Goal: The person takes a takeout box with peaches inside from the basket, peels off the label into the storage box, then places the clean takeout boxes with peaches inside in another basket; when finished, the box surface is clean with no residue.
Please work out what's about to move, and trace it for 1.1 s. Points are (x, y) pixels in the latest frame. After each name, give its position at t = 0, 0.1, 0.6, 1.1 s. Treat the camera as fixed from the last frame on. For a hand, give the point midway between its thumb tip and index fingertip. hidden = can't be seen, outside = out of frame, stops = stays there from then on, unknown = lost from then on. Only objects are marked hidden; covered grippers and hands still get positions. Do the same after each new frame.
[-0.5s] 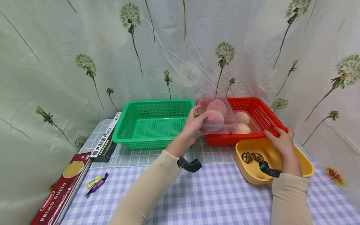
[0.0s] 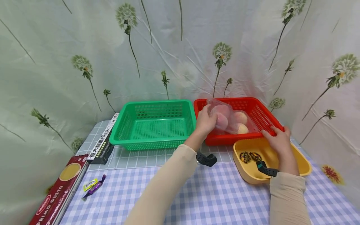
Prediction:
clear takeout box with two pink peaches: (222, 117) (222, 118) (220, 122) (217, 123)
left hand: (212, 109) (213, 110) (216, 118) unknown

